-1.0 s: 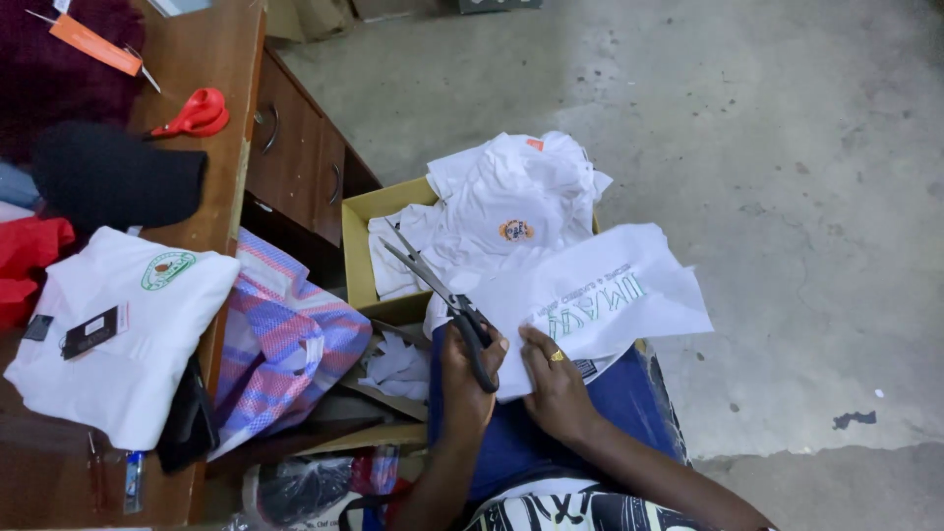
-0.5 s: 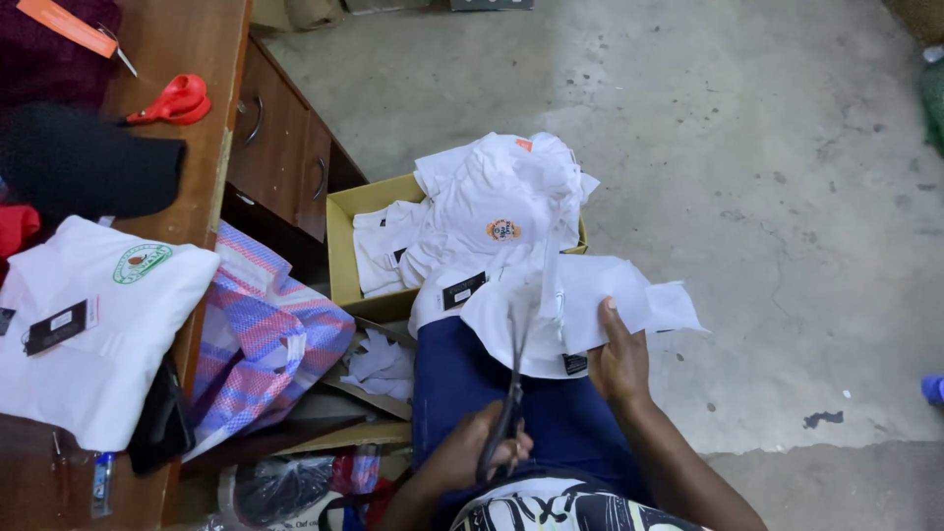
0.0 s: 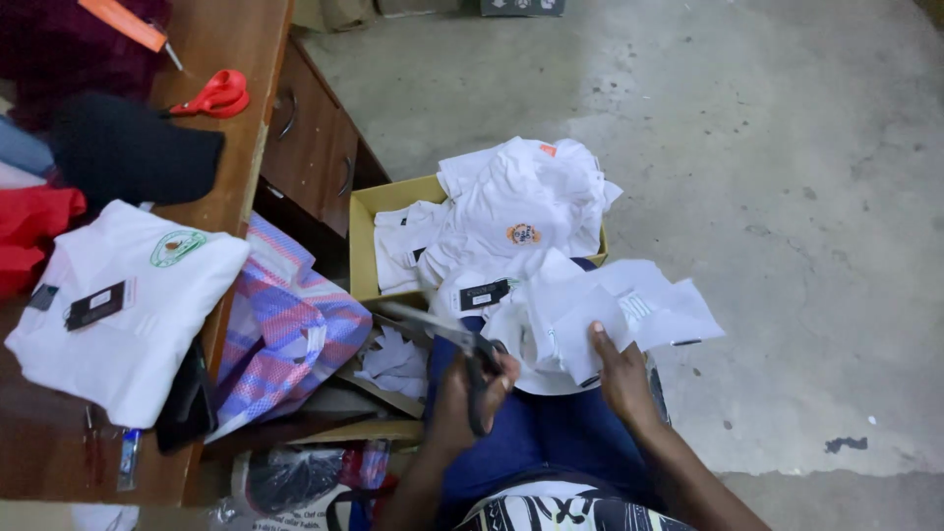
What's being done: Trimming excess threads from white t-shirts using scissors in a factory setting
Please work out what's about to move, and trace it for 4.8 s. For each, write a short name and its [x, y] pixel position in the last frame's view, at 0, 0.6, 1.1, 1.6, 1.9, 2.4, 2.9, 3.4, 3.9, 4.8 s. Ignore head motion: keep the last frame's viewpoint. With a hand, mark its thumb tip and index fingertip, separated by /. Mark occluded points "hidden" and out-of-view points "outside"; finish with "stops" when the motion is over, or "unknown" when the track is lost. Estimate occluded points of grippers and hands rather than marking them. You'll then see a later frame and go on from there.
large black-handled scissors: [472, 344] [538, 388] [539, 364] [502, 334] [435, 293] [462, 288] [479, 307] [533, 397] [546, 378] [498, 404]
left hand: [509, 380]/[508, 366] [537, 449]/[530, 433] [542, 426]/[536, 409] [516, 369]/[506, 358] [460, 303]/[442, 307] [493, 327]/[476, 320] [513, 357]/[502, 337] [518, 463]/[510, 442] [540, 433]/[531, 417] [458, 424]/[459, 408]
right hand: [597, 324]/[590, 321] [598, 308]/[597, 286] [582, 331]/[587, 360] [583, 327]/[568, 308] [583, 327]/[579, 346] [503, 361]/[513, 344] [532, 345]/[538, 353] [593, 319]/[592, 297] [587, 346]/[589, 351] [587, 363]/[603, 337]

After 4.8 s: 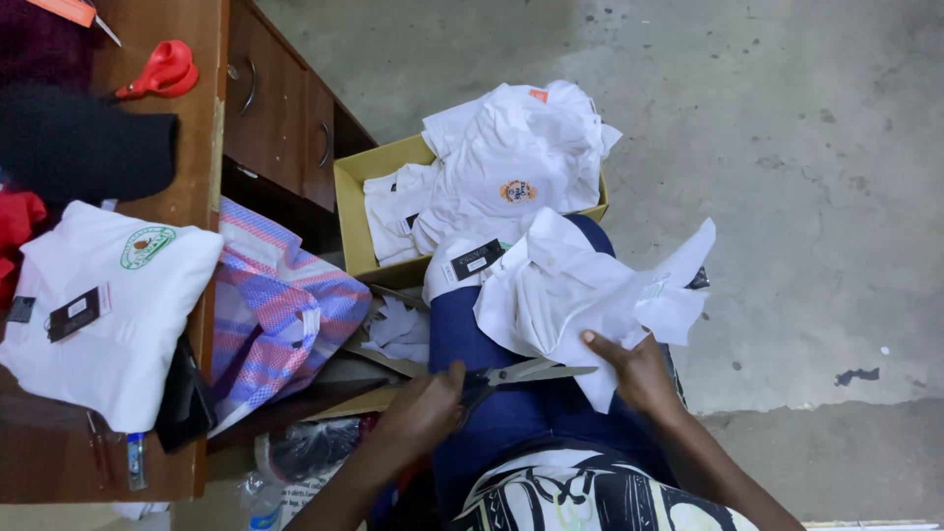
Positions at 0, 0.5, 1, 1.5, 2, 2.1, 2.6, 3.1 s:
large black-handled scissors: [496, 378] [513, 392] [529, 398] [547, 388] [547, 358] [548, 357] [562, 360] [571, 349]
white embroidered t-shirt with backing sheet: [561, 295] [557, 302] [558, 301] [556, 300] [545, 293] stops
left hand: [455, 400]/[456, 383] [480, 433]/[478, 421] [492, 445]/[495, 426] [518, 440]/[513, 417] [506, 403]/[509, 377] [511, 402]/[508, 369] [538, 416]/[529, 394] [534, 402]/[534, 376]
right hand: [585, 336]/[602, 305] [584, 364]/[588, 351] [576, 398]/[580, 370] [565, 418]/[568, 389] [601, 386]/[594, 366] [617, 375]/[613, 344] [612, 366]/[624, 368] [604, 375]/[626, 382]

